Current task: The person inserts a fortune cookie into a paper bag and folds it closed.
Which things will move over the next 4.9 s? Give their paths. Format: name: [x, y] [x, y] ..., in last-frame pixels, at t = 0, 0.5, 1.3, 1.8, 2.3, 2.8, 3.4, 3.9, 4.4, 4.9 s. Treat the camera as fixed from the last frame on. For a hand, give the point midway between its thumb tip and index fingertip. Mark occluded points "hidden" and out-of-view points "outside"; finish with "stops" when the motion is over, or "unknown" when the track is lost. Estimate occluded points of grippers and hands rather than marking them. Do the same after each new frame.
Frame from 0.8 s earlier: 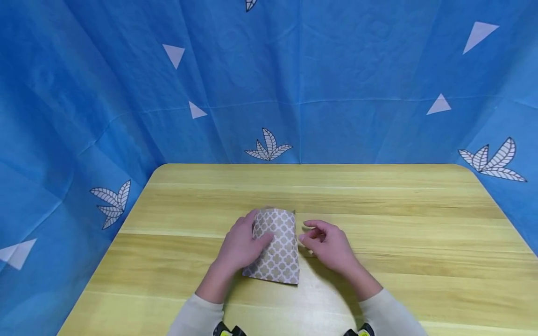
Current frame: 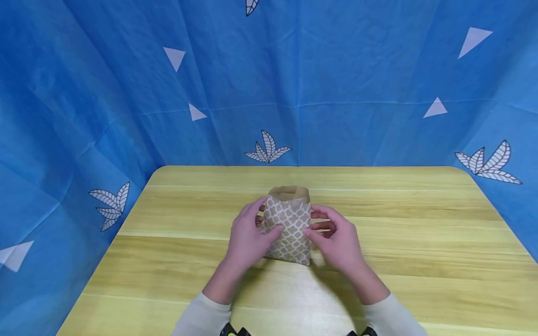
patterned paper bag: [288, 226] [297, 214] [300, 220] [300, 223] [300, 224] [299, 225] [298, 229] [297, 230] [299, 234] [299, 236]
left hand: [277, 211] [286, 212] [289, 210] [289, 210] [290, 207] [287, 206] [289, 209] stops
right hand: [307, 219] [318, 216] [311, 213] [311, 210] [312, 210] [310, 207] [308, 210] [310, 210] [310, 212] [310, 215]

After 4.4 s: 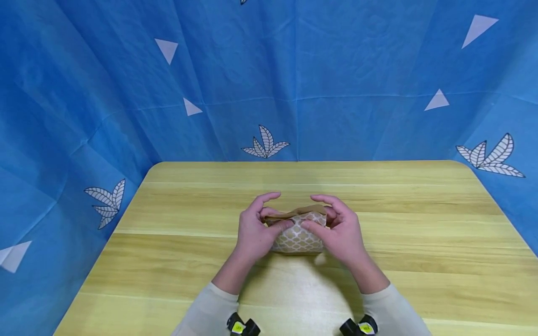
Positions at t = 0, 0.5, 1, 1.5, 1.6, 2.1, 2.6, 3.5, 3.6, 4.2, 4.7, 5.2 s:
patterned paper bag: [298, 231] [298, 234] [298, 234] [298, 232] [297, 232] [298, 232] [297, 236] [300, 240] [300, 240] [298, 248] [300, 252] [300, 252]
left hand: [289, 207] [289, 209] [291, 213] [288, 211] [287, 211] [286, 214] [282, 218] [291, 220] stops
right hand: [308, 210] [308, 212] [309, 215] [312, 212] [312, 212] [312, 212] [313, 217] [318, 216] [317, 216] [314, 216] [313, 219] [313, 221]

